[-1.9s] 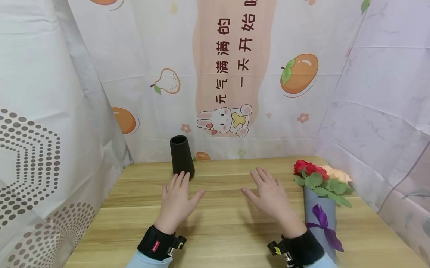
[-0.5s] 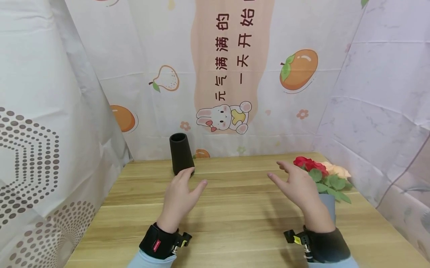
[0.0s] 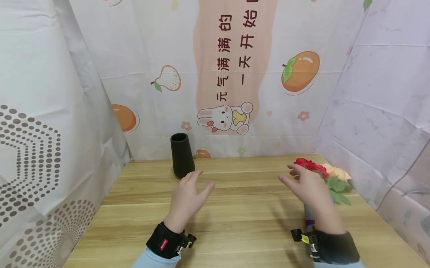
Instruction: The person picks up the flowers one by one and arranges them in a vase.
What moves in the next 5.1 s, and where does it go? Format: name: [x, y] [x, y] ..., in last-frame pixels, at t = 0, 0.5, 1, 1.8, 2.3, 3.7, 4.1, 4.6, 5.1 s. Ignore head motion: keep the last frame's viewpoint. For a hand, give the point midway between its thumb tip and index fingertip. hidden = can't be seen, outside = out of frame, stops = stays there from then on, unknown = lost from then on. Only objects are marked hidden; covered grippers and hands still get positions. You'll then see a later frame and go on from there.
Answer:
bouquet of roses in gray wrapping: [324, 198] [324, 198] [324, 198] [324, 198] [324, 198] [321, 202] [310, 201] [301, 201] [292, 201]
purple ribbon: [310, 222] [310, 222] [310, 222] [310, 222] [310, 222] [323, 221] [314, 221] [305, 220] [297, 219]
left hand: [211, 178] [217, 181] [226, 185] [240, 191] [249, 194] [258, 199] stops
right hand: [288, 172] [301, 178] [315, 181] [330, 183] [331, 190] [321, 202] [313, 200] [304, 200] [294, 199]

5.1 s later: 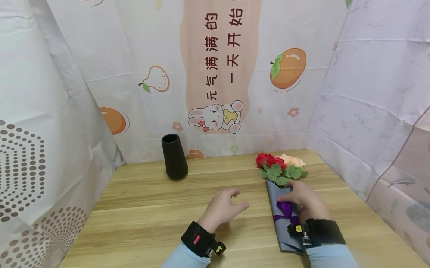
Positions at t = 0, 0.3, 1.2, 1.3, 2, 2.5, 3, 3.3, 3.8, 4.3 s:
bouquet of roses in gray wrapping: [282, 197] [277, 197] [262, 199] [260, 199] [248, 200] [238, 202] [228, 205] [224, 206] [217, 207] [218, 206]
purple ribbon: [286, 214] [282, 215] [269, 217] [267, 218] [254, 220] [245, 223] [234, 226] [229, 227] [222, 228] [222, 227]
left hand: [249, 199] [246, 199] [235, 199] [234, 199] [226, 200] [219, 201] [210, 203] [206, 203] [203, 204] [201, 202]
right hand: [287, 195] [282, 195] [268, 197] [266, 197] [254, 198] [244, 201] [233, 203] [228, 204] [222, 204] [225, 195]

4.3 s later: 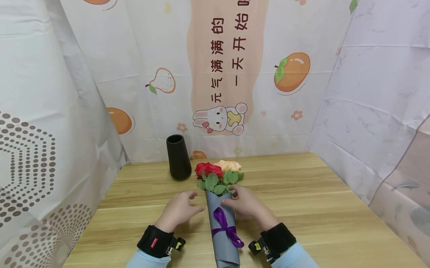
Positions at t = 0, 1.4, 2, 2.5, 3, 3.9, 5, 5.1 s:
left hand: [205, 202] [213, 204] [219, 218] [223, 224] [227, 226] [226, 226] [218, 223] [217, 223]
right hand: [229, 196] [240, 207] [241, 223] [239, 238] [236, 244] [239, 240] [239, 223] [240, 223]

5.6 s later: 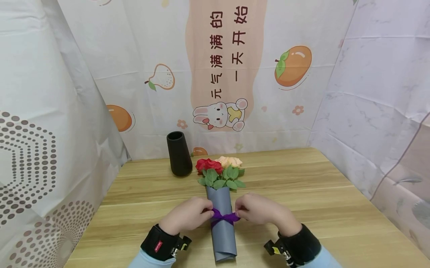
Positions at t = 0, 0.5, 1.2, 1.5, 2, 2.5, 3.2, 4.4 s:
right hand: [242, 217] [245, 215] [241, 221] [242, 229] [236, 227] [238, 218] [243, 213] [246, 212]

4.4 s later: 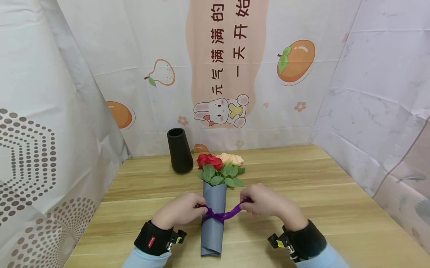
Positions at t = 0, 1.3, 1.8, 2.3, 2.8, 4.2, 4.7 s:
left hand: [208, 214] [214, 221] [213, 218] [210, 216] [208, 215] [190, 201] [178, 201]
right hand: [247, 210] [231, 235] [233, 224] [237, 217] [241, 214] [254, 203] [262, 200]

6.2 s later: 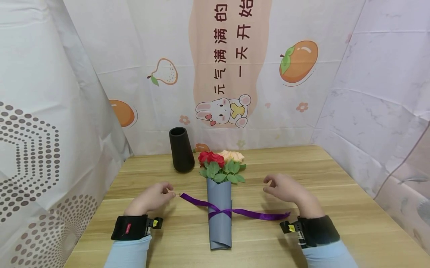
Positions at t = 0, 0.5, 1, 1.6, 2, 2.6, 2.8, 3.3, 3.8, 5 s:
left hand: [176, 195] [180, 185] [196, 187] [211, 202] [215, 212] [218, 217] [218, 219] [220, 220] [215, 217] [214, 213]
right hand: [268, 189] [265, 172] [251, 179] [239, 196] [234, 208] [232, 217] [231, 217] [230, 217] [234, 219] [236, 212]

